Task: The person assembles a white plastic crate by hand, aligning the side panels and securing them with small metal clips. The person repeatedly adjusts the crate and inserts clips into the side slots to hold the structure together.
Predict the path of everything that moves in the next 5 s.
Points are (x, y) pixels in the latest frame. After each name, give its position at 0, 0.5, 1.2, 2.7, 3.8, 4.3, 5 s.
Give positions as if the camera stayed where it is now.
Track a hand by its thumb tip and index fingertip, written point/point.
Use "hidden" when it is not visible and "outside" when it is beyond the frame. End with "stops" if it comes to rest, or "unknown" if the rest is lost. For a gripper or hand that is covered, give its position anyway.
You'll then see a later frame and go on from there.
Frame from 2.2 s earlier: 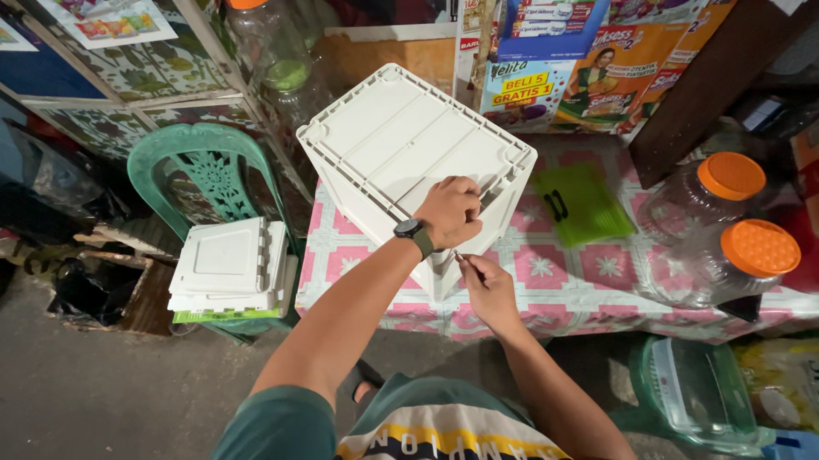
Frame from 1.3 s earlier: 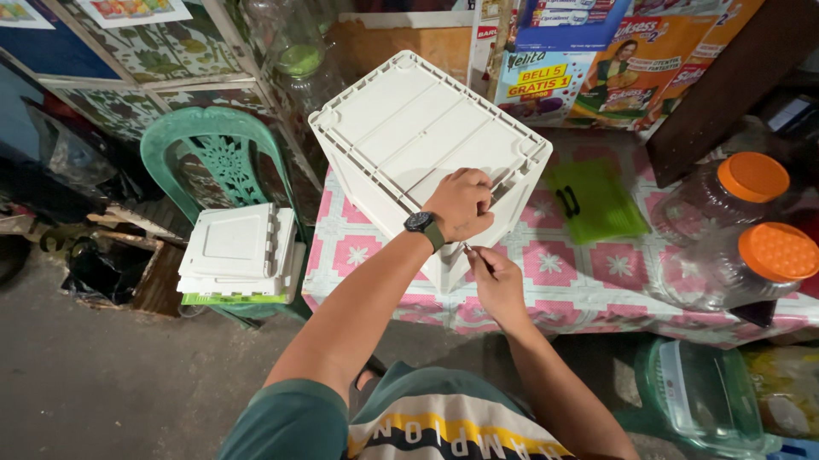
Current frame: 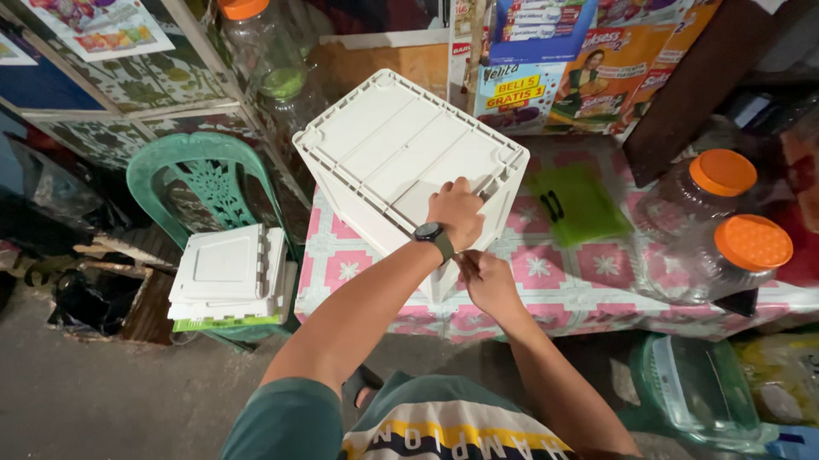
small metal clip tool: (458, 257) (452, 256) (431, 254) hidden hidden hidden hidden
left hand: (480, 219)/(476, 214) (465, 216)/(462, 214) (459, 222)/(452, 218) (454, 222)/(446, 217) (454, 220)/(444, 213) (453, 213)/(442, 203) (414, 237)/(402, 239)
right hand: (461, 259)/(459, 260) (457, 262)/(455, 264) (435, 256)/(430, 258) (440, 249)/(435, 247) (431, 254)/(442, 261) (426, 248)/(431, 259) (418, 260)/(406, 263)

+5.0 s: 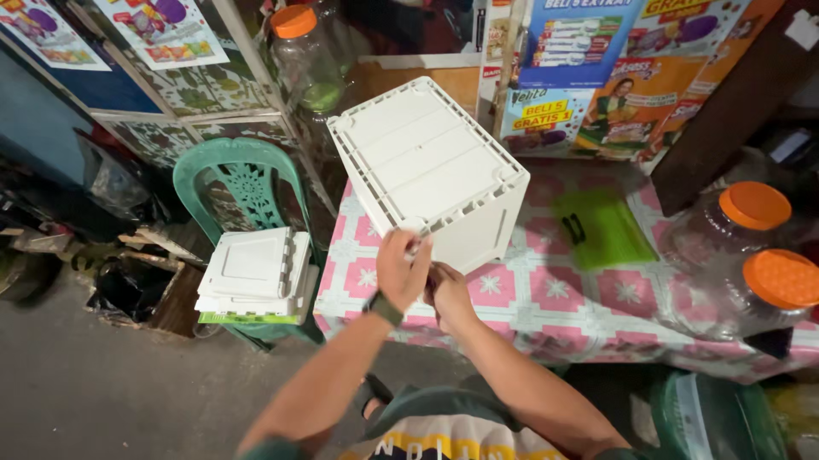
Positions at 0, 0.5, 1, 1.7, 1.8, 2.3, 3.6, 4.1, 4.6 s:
white plastic crate: (429, 172) (425, 174) (422, 177) (419, 194) (421, 193) (423, 187) (414, 187) stops
small metal clip tool: hidden (419, 304) (402, 281) (343, 268) (352, 259) (353, 248) (364, 265) stops
left hand: (427, 244)/(416, 246) (417, 275)/(421, 280) (410, 276)/(416, 275) (370, 256)/(350, 247) (375, 247)/(358, 231) (376, 239)/(363, 221) (371, 266)/(380, 270) (364, 264)/(377, 262) (362, 262)/(374, 259)
right hand: (430, 269)/(419, 271) (422, 289)/(423, 283) (466, 231)/(467, 200) (456, 210)/(473, 191) (484, 187)/(505, 169) (477, 194)/(488, 177) (458, 236)/(487, 197) (460, 237)/(491, 195) (457, 241)/(494, 195)

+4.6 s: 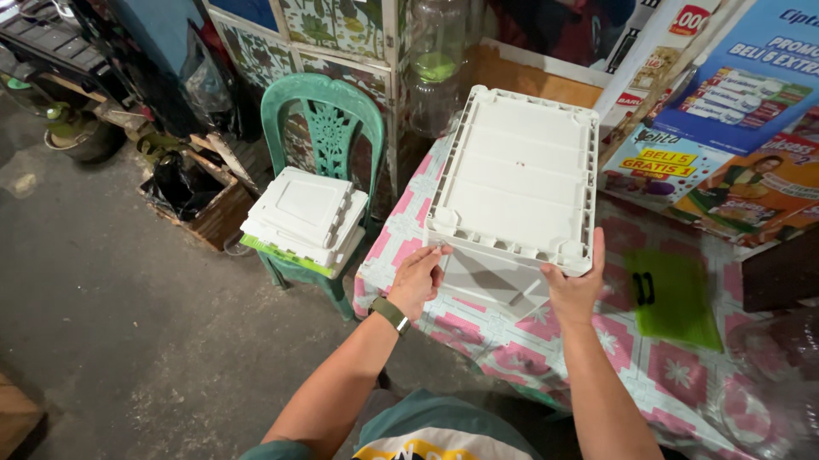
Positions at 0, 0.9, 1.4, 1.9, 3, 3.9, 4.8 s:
right hand: (545, 268)/(596, 232) (545, 269)/(570, 242) (545, 269)/(565, 249) stops

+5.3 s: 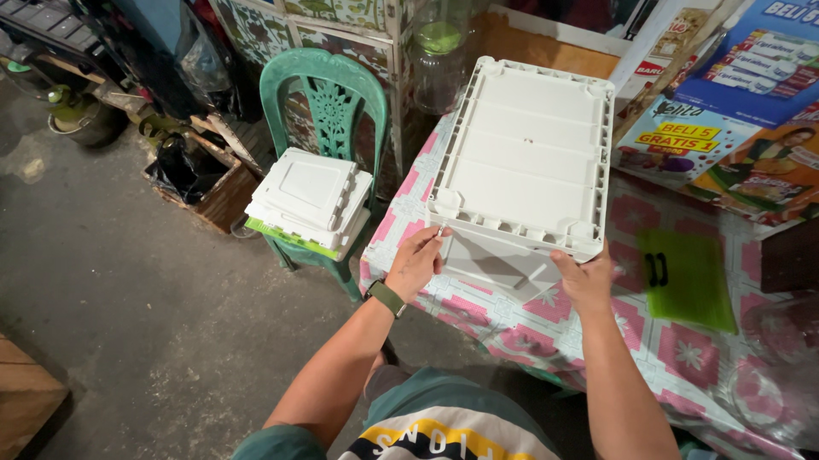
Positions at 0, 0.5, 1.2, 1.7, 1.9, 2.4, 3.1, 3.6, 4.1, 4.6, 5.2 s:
white plastic crate: (523, 170) (523, 169) (525, 169) (526, 168) (529, 169) (538, 168) (535, 169) (535, 169) (542, 174) (528, 184) (534, 182)
small metal clip tool: (438, 234) (439, 233) (436, 225) hidden hidden hidden hidden (550, 275) (583, 287) (624, 272) (597, 268)
left hand: (440, 240)/(451, 236) (439, 240)/(449, 236) (435, 228)/(446, 228) (433, 225)/(444, 225) (433, 218)/(443, 221) (435, 202)/(446, 206) (455, 251)/(461, 248) (506, 231)/(503, 192) (507, 238)/(503, 203) (535, 262)/(541, 241) (526, 228)/(540, 215)
right hand: (553, 250)/(575, 230) (553, 249)/(572, 230) (542, 252)/(553, 239) (546, 274)/(547, 249) (544, 274)/(545, 249) (539, 271)/(542, 243) (551, 282)/(570, 274) (538, 272)/(534, 268) (562, 275)/(573, 276) (607, 263)/(608, 261) (593, 271)/(590, 259)

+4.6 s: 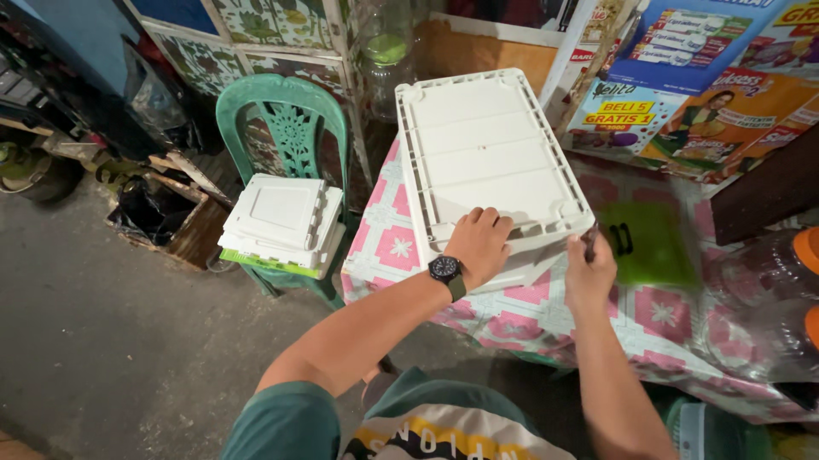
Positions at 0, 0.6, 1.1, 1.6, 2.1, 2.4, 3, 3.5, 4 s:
white plastic crate: (489, 175) (492, 171) (482, 166) (485, 160) (495, 149) (488, 150) stops
small metal clip tool: (590, 243) (566, 243) (527, 277) (520, 273) (512, 270) (506, 263) (502, 258) (496, 260) (495, 260)
left hand: (507, 247)/(508, 226) (491, 215)/(503, 201) (588, 210)/(613, 180) (597, 211)/(602, 200) (613, 184)/(619, 178) (610, 190)/(612, 187) (603, 189)/(606, 185) stops
right hand: (574, 237)/(574, 235) (563, 246)/(558, 236) (512, 282)/(519, 279) (454, 278)/(487, 282) (485, 268)/(510, 279) (503, 272)/(505, 266) (501, 267)/(503, 259) stops

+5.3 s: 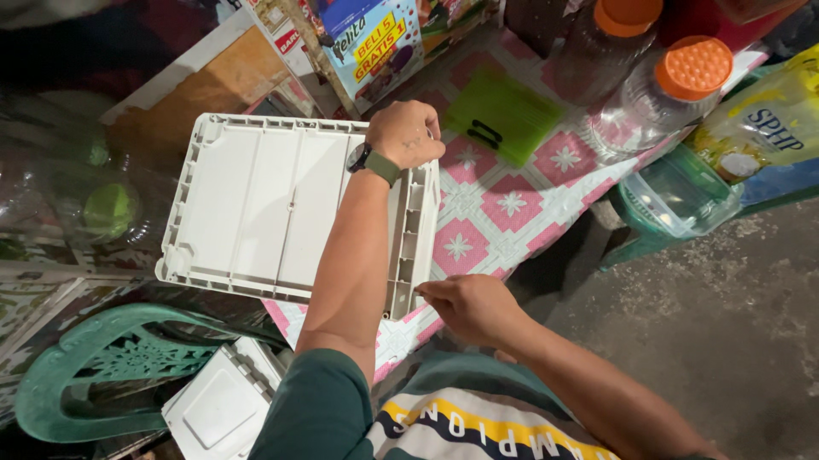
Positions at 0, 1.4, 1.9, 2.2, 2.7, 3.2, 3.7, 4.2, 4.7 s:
small metal clip tool: (420, 293) (417, 297) (415, 297) (414, 296) (412, 299) (418, 300) (424, 302) (430, 276) (445, 156)
left hand: (433, 148)/(433, 141) (440, 151)/(441, 146) (439, 152)/(438, 149) (437, 155)/(437, 150) (436, 151)/(436, 149) (433, 150)/(438, 147) (438, 148)/(434, 137) (424, 143)/(407, 122) (356, 305)/(329, 298)
right hand: (431, 299)/(420, 290) (429, 304)/(419, 293) (425, 305)/(417, 293) (425, 306)/(415, 292) (432, 320)/(419, 293) (420, 312)/(418, 305) (429, 310)/(426, 302) (431, 285)/(430, 278) (423, 161)/(445, 127)

